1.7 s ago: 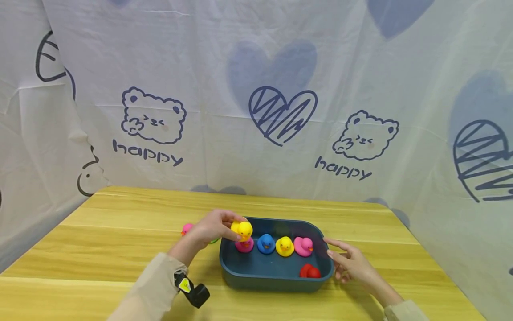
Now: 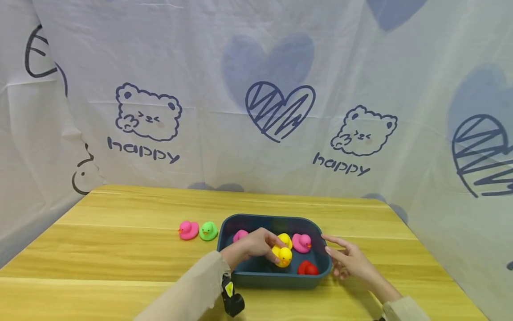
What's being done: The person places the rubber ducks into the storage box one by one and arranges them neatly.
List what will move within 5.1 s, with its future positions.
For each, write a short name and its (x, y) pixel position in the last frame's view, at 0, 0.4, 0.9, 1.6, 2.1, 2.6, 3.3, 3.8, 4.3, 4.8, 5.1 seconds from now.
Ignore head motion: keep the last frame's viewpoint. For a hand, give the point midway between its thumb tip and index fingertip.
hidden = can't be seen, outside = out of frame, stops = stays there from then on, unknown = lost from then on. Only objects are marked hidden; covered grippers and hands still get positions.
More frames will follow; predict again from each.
yellow rubber duck: (282, 257) (285, 265) stops
left hand: (280, 251) (279, 257) (280, 260) (278, 256) (274, 247) (269, 239) (256, 230) (245, 226) (221, 220) (204, 215) (197, 215)

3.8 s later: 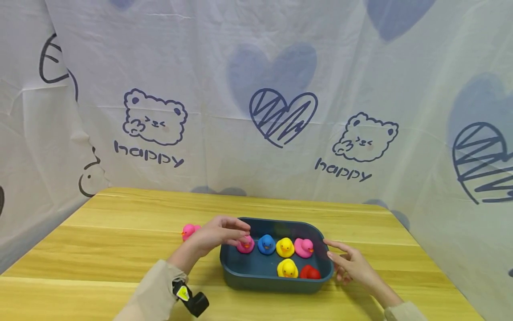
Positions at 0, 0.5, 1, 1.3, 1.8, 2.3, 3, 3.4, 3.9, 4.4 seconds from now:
left hand: (248, 229) (225, 223) (207, 218) (200, 217) (193, 218) (193, 220) (191, 228) (194, 232) stops

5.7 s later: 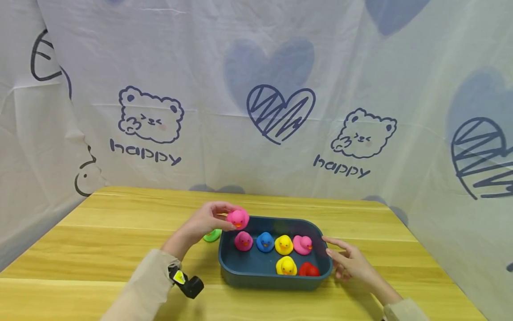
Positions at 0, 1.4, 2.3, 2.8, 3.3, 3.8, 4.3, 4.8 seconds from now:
pink rubber duck: (238, 219) (267, 256) (268, 265) (264, 264) stops
left hand: (238, 216) (263, 249) (262, 258) (257, 255) (255, 238) (245, 227) (229, 213) (217, 212)

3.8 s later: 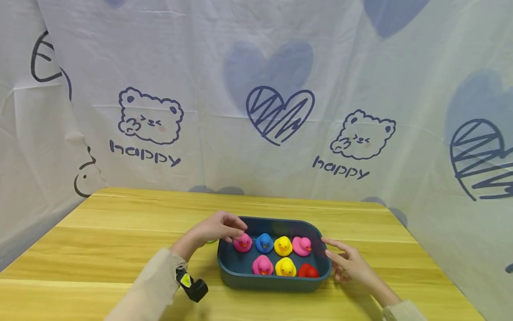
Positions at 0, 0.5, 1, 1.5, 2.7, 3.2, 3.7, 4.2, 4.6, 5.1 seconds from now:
green rubber duck: (212, 240) (212, 240) (212, 240) (212, 240) (211, 233) (211, 234) (209, 225) (211, 215) (218, 211) (237, 216)
left hand: (244, 228) (228, 214) (216, 213) (210, 218) (213, 227) (213, 229) (211, 223) (215, 213) (220, 211) (237, 216)

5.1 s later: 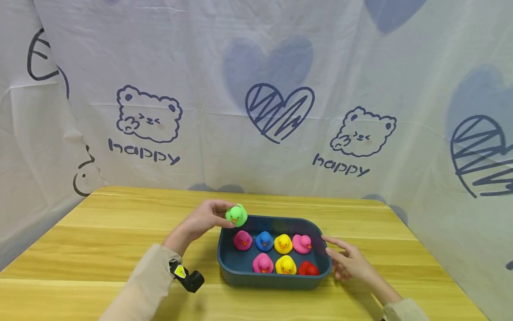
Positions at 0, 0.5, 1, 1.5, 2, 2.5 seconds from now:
green rubber duck: (236, 215) (247, 231) (250, 246) (245, 259) (241, 264) (240, 264)
left hand: (237, 214) (246, 228) (247, 237) (245, 248) (241, 254) (238, 250)

